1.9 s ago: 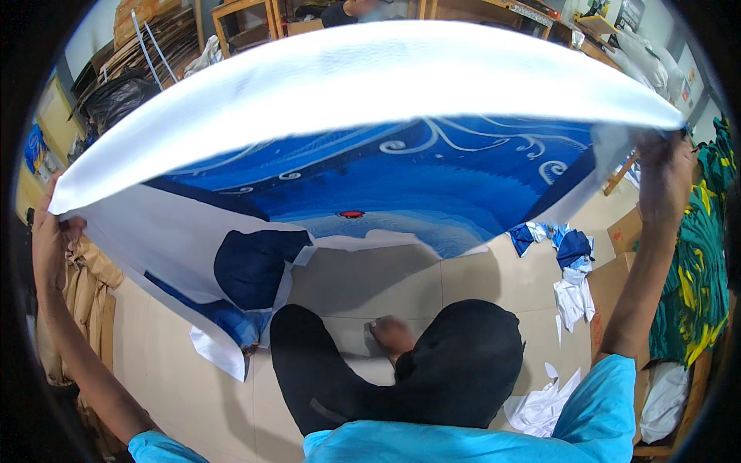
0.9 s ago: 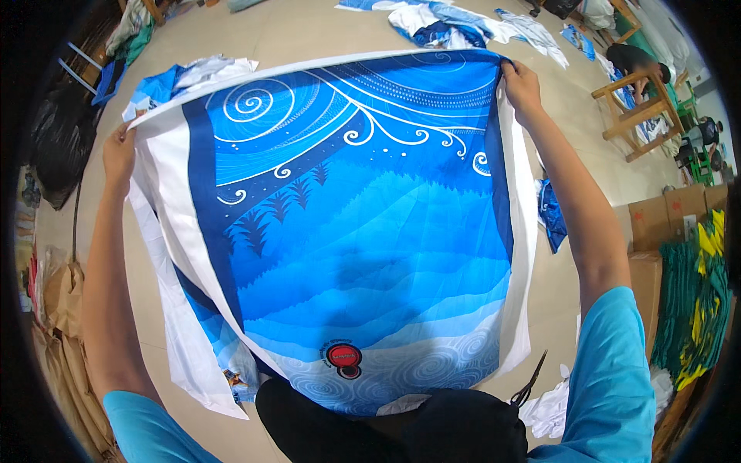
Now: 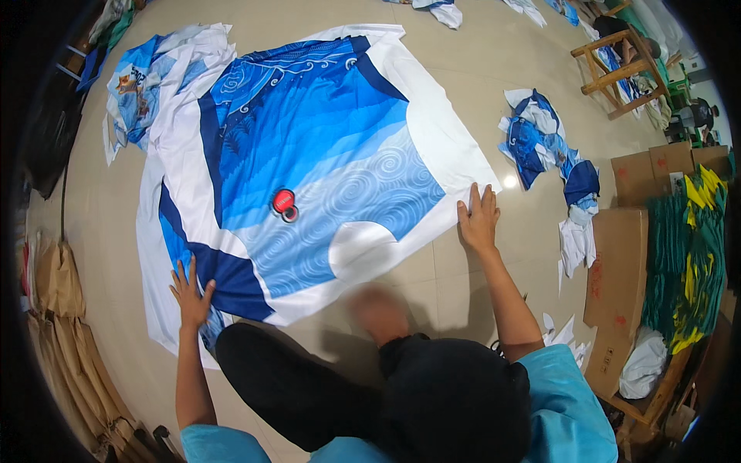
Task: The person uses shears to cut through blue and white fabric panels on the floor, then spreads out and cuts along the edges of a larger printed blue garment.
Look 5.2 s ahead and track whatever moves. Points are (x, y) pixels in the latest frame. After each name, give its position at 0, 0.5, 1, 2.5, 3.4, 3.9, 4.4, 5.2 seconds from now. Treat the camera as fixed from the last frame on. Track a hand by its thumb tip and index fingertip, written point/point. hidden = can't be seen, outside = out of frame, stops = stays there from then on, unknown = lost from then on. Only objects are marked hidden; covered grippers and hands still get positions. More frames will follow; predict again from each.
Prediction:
blue and white printed fabric panel: (318, 168) (321, 175) (301, 175) (312, 168) stops
black shears: (506, 320) (506, 320) (506, 320) (510, 338) (562, 230) (569, 339) (581, 247) (569, 372)
bunch of white fabric scraps: (577, 243) (577, 243) (577, 243) (577, 243) (582, 243) (579, 241) (581, 240) (547, 388)
left hand: (213, 282)/(192, 257) (251, 255)/(228, 219) (265, 301)/(235, 238) (406, 296)/(407, 266) (336, 252)/(337, 247) (275, 254)/(274, 247) (254, 199)/(256, 193) (265, 262)/(263, 255)
right hand: (459, 204)/(476, 185) (446, 247)/(463, 227) (441, 258)/(459, 228) (496, 352)/(503, 353) (552, 254)/(563, 242) (555, 343)/(561, 345) (562, 257)/(575, 261) (555, 366)/(555, 376)

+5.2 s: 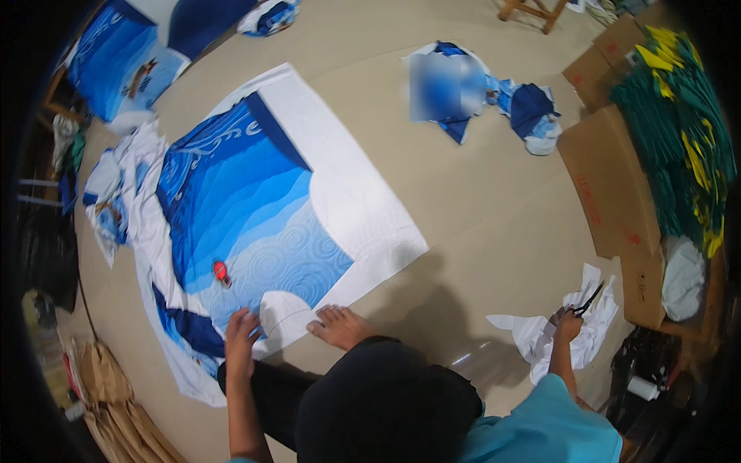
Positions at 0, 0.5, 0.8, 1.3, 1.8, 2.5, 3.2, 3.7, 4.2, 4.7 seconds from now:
blue and white printed fabric panel: (255, 208) (255, 208) (255, 208) (255, 208) (261, 222) stops
black shears: (585, 304) (396, 238) (413, 287) (406, 300) (409, 303) (406, 300) (399, 293) (399, 290) (393, 285) (392, 283)
bunch of white fabric scraps: (567, 326) (578, 298) stops
left hand: (248, 320)/(246, 312) (283, 305)/(248, 286) (321, 301)/(301, 283) (372, 292)/(383, 294) (374, 288)/(383, 293) stops
right hand: (569, 302)/(572, 311) (397, 265)/(413, 259) (410, 310)/(423, 314) (411, 324)/(419, 328) (409, 325)/(420, 330) (406, 323)/(417, 327) (401, 315)/(417, 320) (401, 312)/(418, 316) (398, 308)/(412, 310) (398, 308)/(413, 310)

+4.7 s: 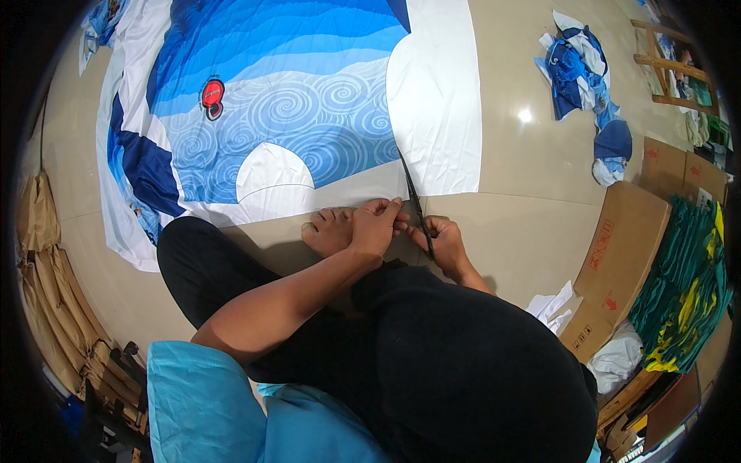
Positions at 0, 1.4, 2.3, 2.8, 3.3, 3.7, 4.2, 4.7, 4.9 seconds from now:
black shears: (415, 203) (414, 195) (411, 189) (410, 187) (408, 181) (407, 178) (405, 176) (403, 169) (401, 170)
right hand: (409, 232)/(422, 242) (407, 223)/(418, 234) (403, 217)/(415, 230) (402, 210)/(415, 224) (401, 208)/(408, 219) (400, 205)/(406, 213) (398, 205)/(403, 214) (396, 196)/(400, 206) (396, 196)/(399, 206)

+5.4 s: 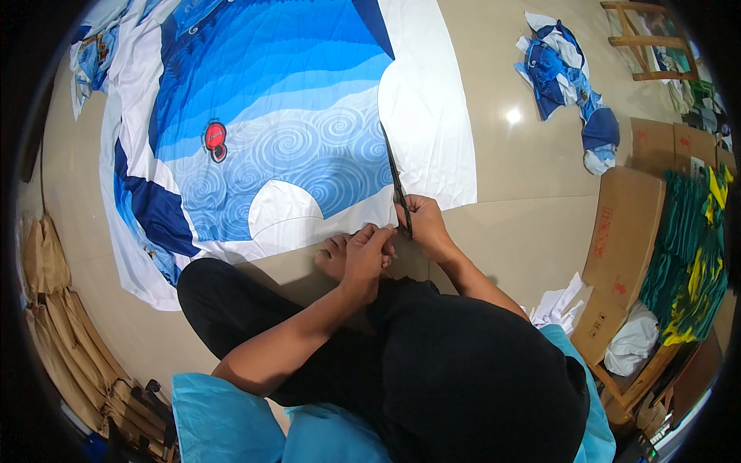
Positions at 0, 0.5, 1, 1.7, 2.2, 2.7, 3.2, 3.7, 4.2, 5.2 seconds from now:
black shears: (396, 182) (395, 183) (392, 174) (391, 166) (388, 166) (386, 158) (382, 150) (382, 149) (380, 143) (374, 139)
left hand: (390, 226)/(392, 235) (387, 226)/(389, 236) (385, 227)/(389, 236) (383, 229)/(387, 237) (382, 227)/(387, 235) (381, 229)/(386, 237) (377, 229)/(382, 237) (374, 231)/(380, 238) (368, 232)/(374, 239) (361, 232)/(366, 236)
right hand: (394, 205)/(400, 218) (390, 204)/(396, 219) (388, 198)/(389, 210) (382, 190)/(384, 201) (378, 191)/(380, 197) (375, 185)/(377, 193) (372, 181)/(372, 189) (371, 179)/(370, 185) (367, 166)/(370, 180) (358, 155)/(358, 170)

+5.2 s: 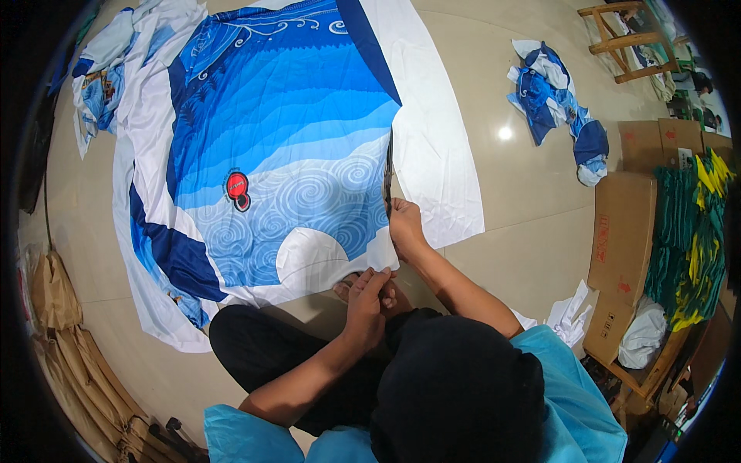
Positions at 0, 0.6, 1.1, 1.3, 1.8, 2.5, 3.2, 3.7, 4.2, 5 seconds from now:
black shears: (388, 182) (385, 178) (383, 173) (381, 171) (381, 169) (377, 163) (375, 164) (375, 160) (374, 157) (374, 152)
left hand: (386, 271)/(390, 274) (381, 272)/(387, 276) (375, 270)/(383, 275) (374, 271)/(382, 277) (373, 272)/(380, 272) (369, 270)/(377, 273) (368, 269)/(375, 274) (364, 268)/(372, 272) stops
right hand: (374, 198)/(375, 212) (372, 189)/(372, 205) (368, 185)/(368, 202) (368, 181)/(365, 198) (365, 181)/(367, 199) (360, 176)/(353, 192) (358, 171)/(354, 191) (355, 167)/(351, 182) (357, 159)/(350, 180) (356, 151)/(353, 172)

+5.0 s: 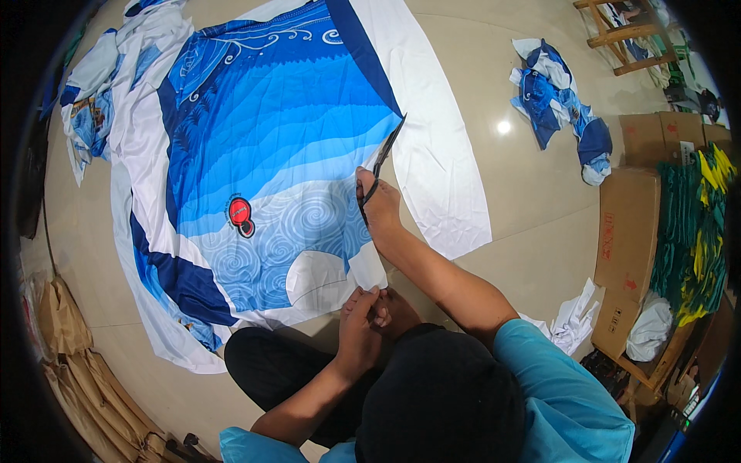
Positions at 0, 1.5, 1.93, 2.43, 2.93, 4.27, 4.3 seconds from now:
blue and white printed fabric panel: (296, 156) (298, 155) (300, 157) (298, 160) (313, 179) (290, 154) (294, 159)
black shears: (379, 168) (382, 161) (397, 173) (457, 192) (480, 265) (384, 1) (383, 6)
left hand: (373, 288)/(381, 293) (372, 288)/(378, 294) (316, 269)/(323, 270) (356, 275)/(351, 278) (323, 255)/(318, 241) (218, 59)/(211, 37) (218, 62)/(211, 40)
right hand: (360, 168)/(358, 189) (364, 158)/(363, 179) (383, 183)/(388, 201) (462, 218)/(476, 216) (476, 280)/(487, 280) (395, 22)/(403, 10) (391, 27)/(398, 14)

